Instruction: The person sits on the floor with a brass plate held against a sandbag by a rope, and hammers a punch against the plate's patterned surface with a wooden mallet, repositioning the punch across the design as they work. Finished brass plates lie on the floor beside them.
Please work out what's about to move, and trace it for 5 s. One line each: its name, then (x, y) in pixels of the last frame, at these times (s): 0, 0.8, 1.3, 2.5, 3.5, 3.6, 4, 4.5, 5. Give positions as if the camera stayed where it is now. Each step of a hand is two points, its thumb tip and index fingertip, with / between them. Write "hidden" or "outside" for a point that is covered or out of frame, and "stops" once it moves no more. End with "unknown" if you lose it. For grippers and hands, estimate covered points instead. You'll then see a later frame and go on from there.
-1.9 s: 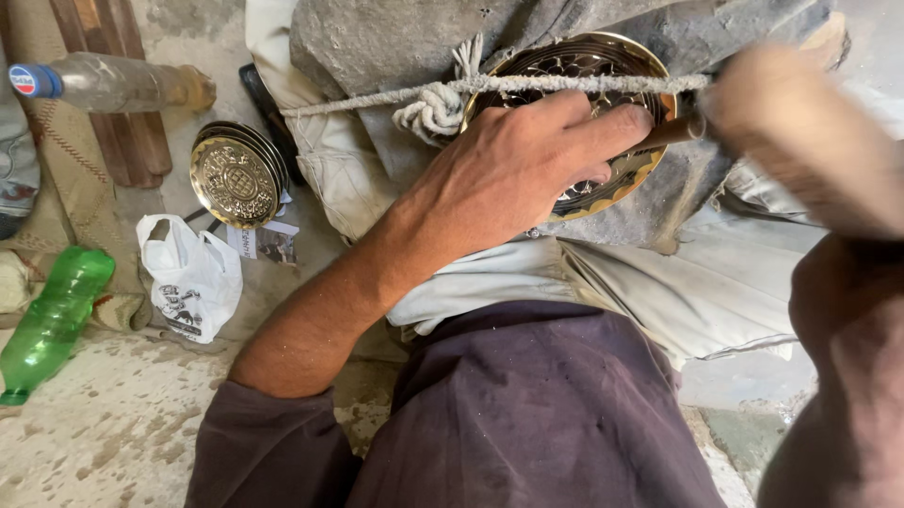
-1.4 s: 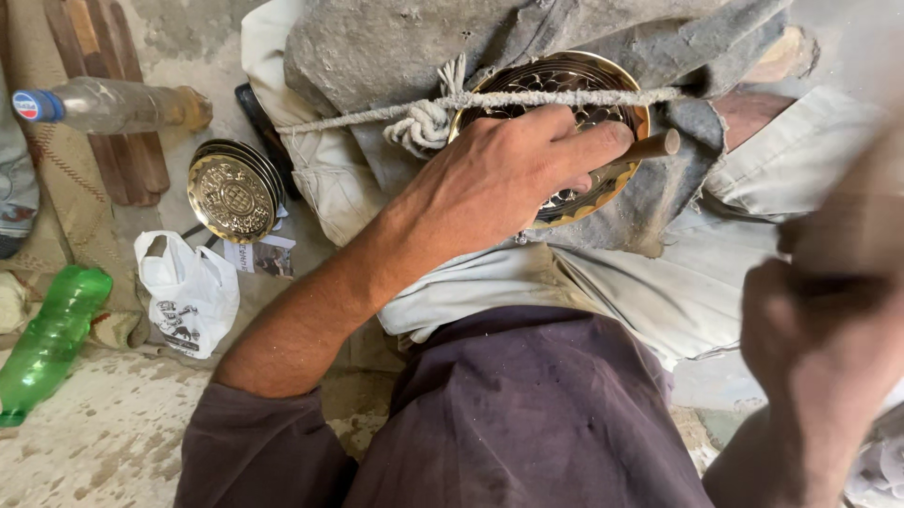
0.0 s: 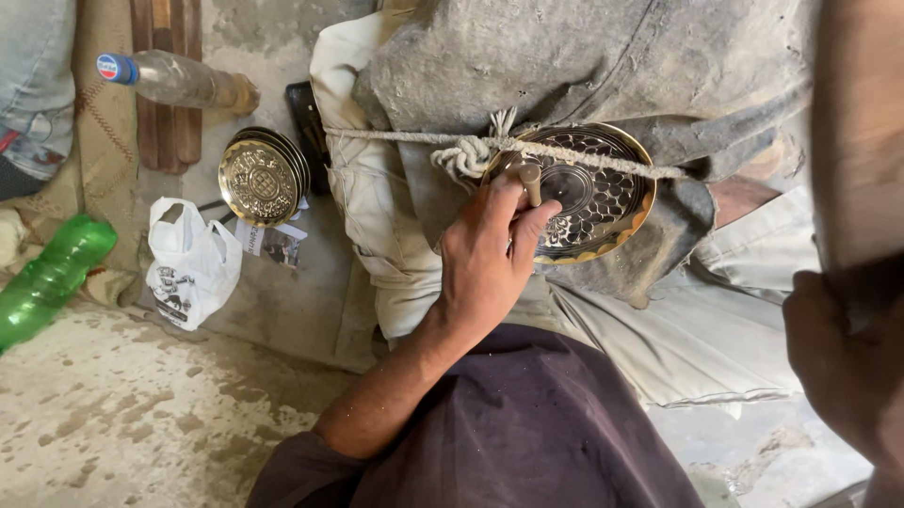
wooden mallet: (862, 148) (673, 132) (695, 155) (706, 115) (630, 147) (637, 104) (655, 93) (645, 144) (669, 153)
left hand: (554, 204)/(532, 176) (552, 200)/(528, 179) (556, 201)/(534, 173) (553, 208)/(530, 179) (541, 207)/(514, 187) (543, 205)/(517, 188) (547, 203)/(521, 186) (551, 206)/(526, 184) (554, 206)/(533, 175)
right hand: (802, 275)/(823, 210) (845, 163)/(801, 72) (848, 169)/(791, 90) (808, 214)/(771, 130) (756, 134)/(697, 73) (762, 130)/(708, 58) (795, 140)/(759, 75) (786, 141)/(756, 97) (818, 188)/(776, 113)

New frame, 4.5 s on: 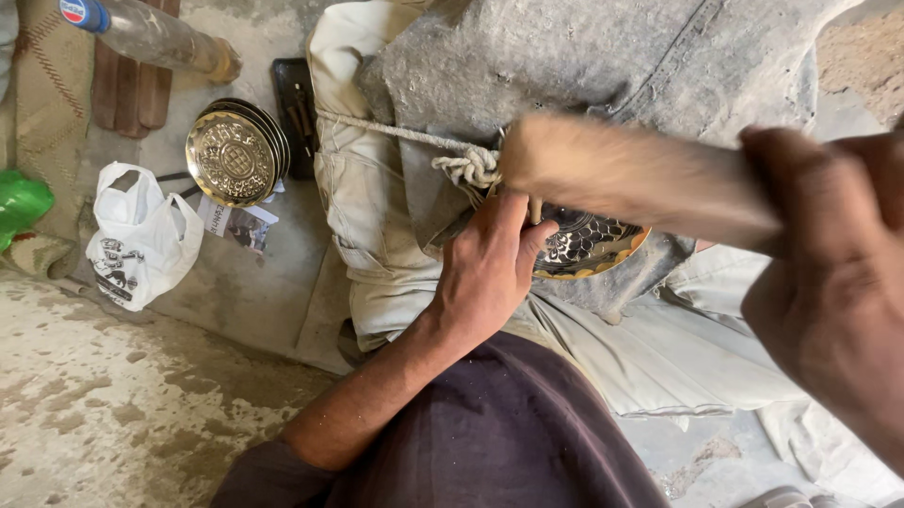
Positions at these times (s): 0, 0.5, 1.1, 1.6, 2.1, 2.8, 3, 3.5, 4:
wooden mallet: (657, 183) (676, 194) (842, 241) (765, 319) (773, 301) (706, 288) (701, 295) (727, 320) (798, 292)
metal punch: (535, 210) (542, 208) (512, 192) (559, 218) (602, 241) (602, 240) (604, 239) (607, 238) (537, 181)
left hand: (554, 228)/(532, 204) (556, 229)/(539, 196) (547, 214)/(523, 200) (582, 265)/(604, 236) (579, 262)/(604, 229) (576, 261)/(609, 231) (576, 260)/(606, 233) (575, 258)/(607, 234) (562, 208)/(550, 184)
right hand: (788, 200)/(769, 156) (809, 245)/(781, 172) (815, 310)/(863, 252) (732, 359)/(792, 348) (744, 336)/(762, 304) (710, 334)/(736, 329) (705, 341)/(733, 333) (707, 355)/(725, 331) (742, 339)/(791, 324)

